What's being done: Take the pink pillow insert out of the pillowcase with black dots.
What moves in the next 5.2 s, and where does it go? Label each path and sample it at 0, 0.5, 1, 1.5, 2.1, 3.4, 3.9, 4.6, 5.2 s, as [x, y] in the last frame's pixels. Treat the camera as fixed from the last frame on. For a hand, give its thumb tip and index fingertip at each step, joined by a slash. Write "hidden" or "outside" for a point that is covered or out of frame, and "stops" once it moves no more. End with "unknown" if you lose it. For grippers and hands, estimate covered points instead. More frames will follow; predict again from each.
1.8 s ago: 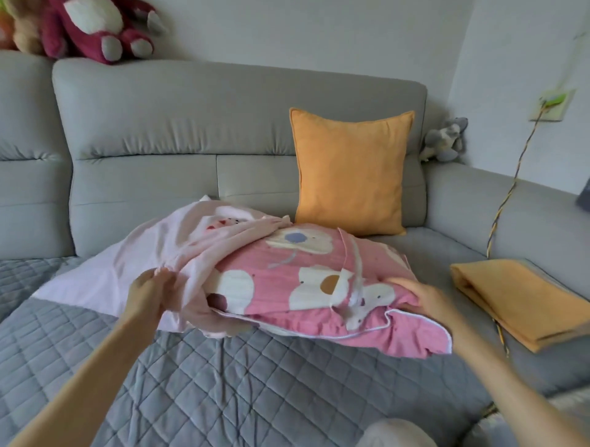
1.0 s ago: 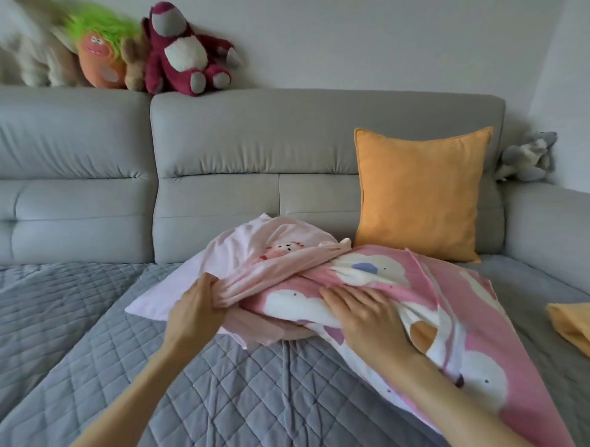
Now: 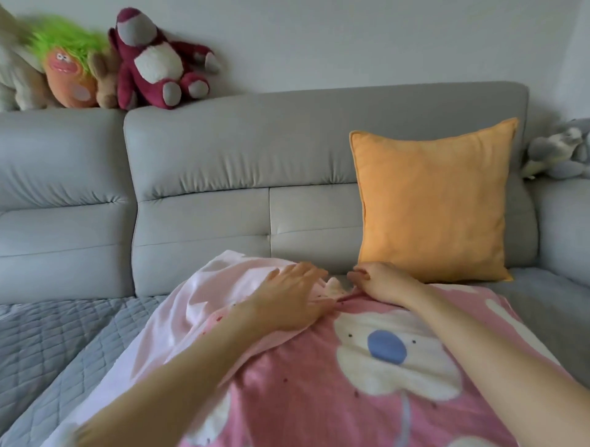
pink flower-patterned pillow insert: [360, 373] [382, 367] [379, 318] [387, 362] [362, 317] [367, 265] [384, 294] stops
pale pink pillowcase with bear and dotted back: [203, 318] [212, 320] [145, 248] [73, 311] [101, 331] [90, 333] [15, 332] [160, 326] [178, 397]
left hand: [336, 299]/[328, 267] [332, 274]/[310, 270] [162, 225]/[172, 213] [224, 309]/[244, 244] [67, 234]/[110, 215] outside [96, 195]/[113, 176] [63, 245]/[36, 232] [18, 293]/[20, 300]
right hand: [347, 270]/[353, 281] [342, 288]/[374, 274] [366, 279]/[403, 242] [224, 330]/[288, 254] [377, 229]/[370, 226] [320, 153]/[356, 158] [164, 236]/[175, 200] [283, 252]/[305, 250] [327, 323]/[334, 299]

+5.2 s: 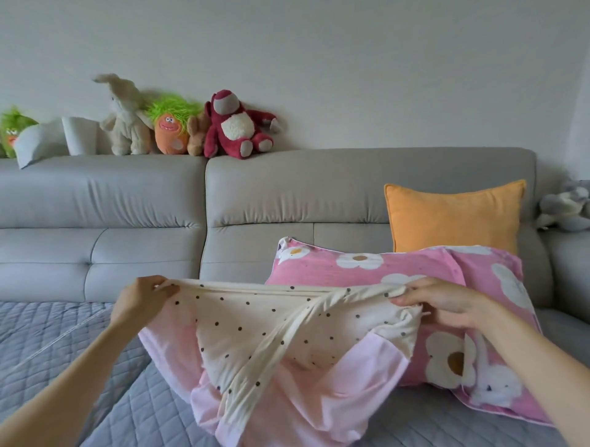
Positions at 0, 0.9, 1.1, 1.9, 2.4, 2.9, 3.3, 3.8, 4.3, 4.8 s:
pale pink pillowcase with bear and dotted back: [281, 359] [285, 403] [295, 369] [299, 311] [332, 283] [355, 310] [331, 331] [324, 353] [312, 373] [318, 377]
left hand: [173, 284]/[173, 289] [228, 386]/[235, 376] [217, 321]/[219, 306] [216, 216]/[238, 207] [236, 165]/[238, 174] [259, 216]/[274, 215] [249, 215]/[250, 213] [227, 240]/[224, 264] [226, 276]/[221, 289] [207, 313]/[209, 323]
right hand: [389, 310]/[384, 305] [393, 317]/[374, 294] [393, 312]/[392, 319] [482, 234]/[481, 242] [471, 239]/[469, 233] [477, 236]/[461, 258] [462, 301]/[472, 317] [433, 306]/[418, 301] [460, 356]/[464, 354] [471, 300]/[463, 296]

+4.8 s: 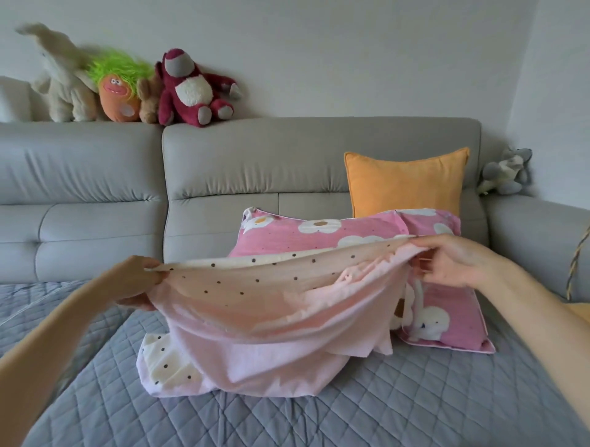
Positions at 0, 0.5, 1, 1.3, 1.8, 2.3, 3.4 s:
pale pink pillowcase with bear and dotted back: [272, 323] [281, 317] [293, 309] [288, 293] [290, 290] [286, 266] [258, 283]
left hand: [164, 275]/[167, 283] [176, 270]/[190, 245] [178, 256]/[179, 250] [164, 229]/[174, 217] [186, 236]/[188, 213] [165, 175]/[181, 183] [228, 166]/[219, 185]
right hand: [405, 247]/[399, 245] [420, 239]/[424, 230] [438, 223]/[442, 209] [437, 204]/[435, 198] [436, 199]/[418, 191] [405, 173]/[402, 176] [408, 159]/[405, 175]

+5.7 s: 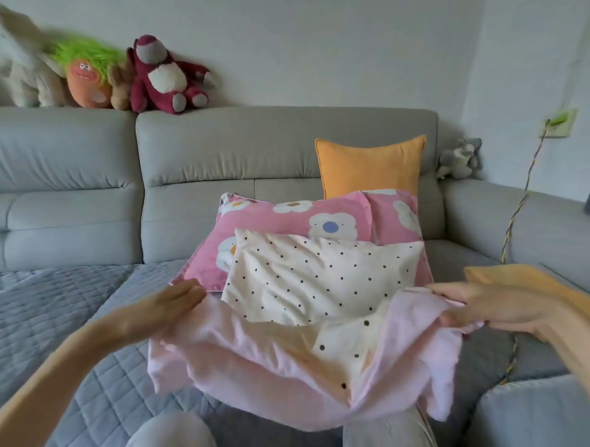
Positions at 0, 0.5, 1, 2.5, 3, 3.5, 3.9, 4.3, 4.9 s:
pale pink pillowcase with bear and dotted back: [309, 336] [309, 309] [324, 290] [282, 224] [283, 141] [295, 347] [291, 337] stops
left hand: [205, 287]/[202, 295] [218, 237]/[218, 241] [254, 235]/[254, 233] [184, 123]/[186, 128] [167, 74]/[163, 83] [146, 359]/[166, 347] [177, 307]/[180, 305] [201, 298]/[197, 295] [188, 320]/[174, 345]
right hand: [437, 336]/[404, 312] [435, 248]/[426, 253] [413, 243]/[409, 244] [388, 128]/[394, 129] [394, 74]/[392, 69] [432, 317]/[414, 316] [393, 284]/[396, 289] [388, 289]/[384, 295] [269, 323]/[266, 303]

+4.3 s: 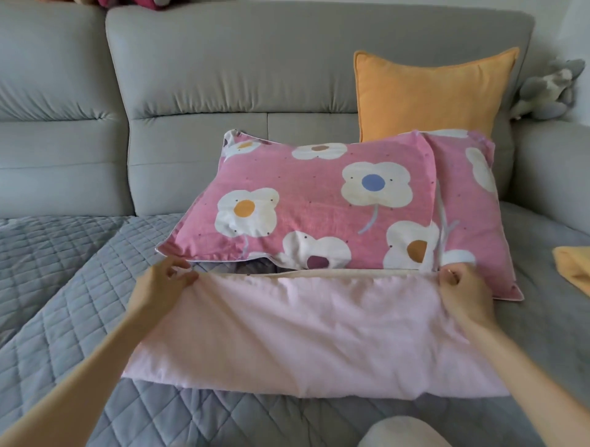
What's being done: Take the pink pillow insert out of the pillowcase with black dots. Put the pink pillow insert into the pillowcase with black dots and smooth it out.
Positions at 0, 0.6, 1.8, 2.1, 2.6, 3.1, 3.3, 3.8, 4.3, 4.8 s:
pale pink pillowcase with bear and dotted back: [313, 334] [319, 339] [413, 339] [391, 340] [392, 338] [573, 300] outside outside outside outside
left hand: [194, 274]/[190, 269] [176, 304]/[159, 334] [438, 335]/[417, 288] [382, 336]/[377, 303] [314, 324]/[308, 305] [557, 278]/[545, 252] outside outside [539, 336]/[561, 319] [330, 267]/[349, 228]
right hand: [449, 277]/[444, 285] [283, 324]/[279, 287] [491, 293]/[483, 291] [462, 308]/[458, 321] [453, 320]/[438, 322] outside outside outside outside [447, 286]/[501, 231]

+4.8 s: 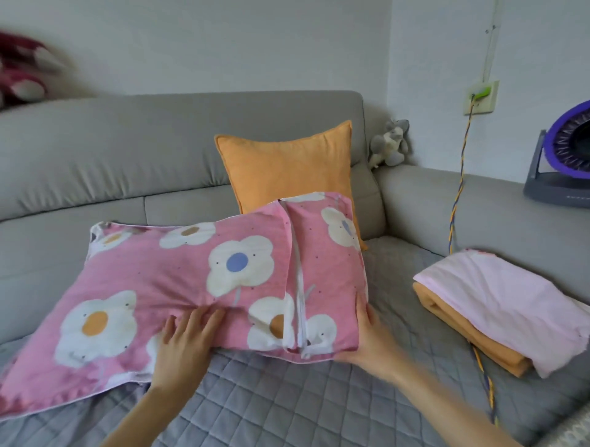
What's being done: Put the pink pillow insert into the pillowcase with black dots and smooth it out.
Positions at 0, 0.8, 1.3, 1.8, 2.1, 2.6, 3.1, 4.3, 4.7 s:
pink flower-patterned pillow insert: [198, 286] [145, 333] [99, 408] [284, 367] stops
cream pillowcase with black dots: outside outside outside outside outside outside [315, 383] [245, 348] [293, 404]
left hand: [207, 363]/[220, 314] [115, 156]/[133, 147] [173, 345]/[177, 327] [346, 389]/[347, 331] [453, 438]/[435, 420] outside/[446, 417] [298, 423]/[314, 382] [41, 275]/[53, 284] [247, 255]/[303, 267]
right hand: [322, 353]/[357, 282] [307, 164]/[313, 183] [249, 351]/[259, 317] [452, 415]/[448, 375] outside outside [321, 440]/[313, 387] [428, 187]/[380, 215] [293, 172]/[287, 216]

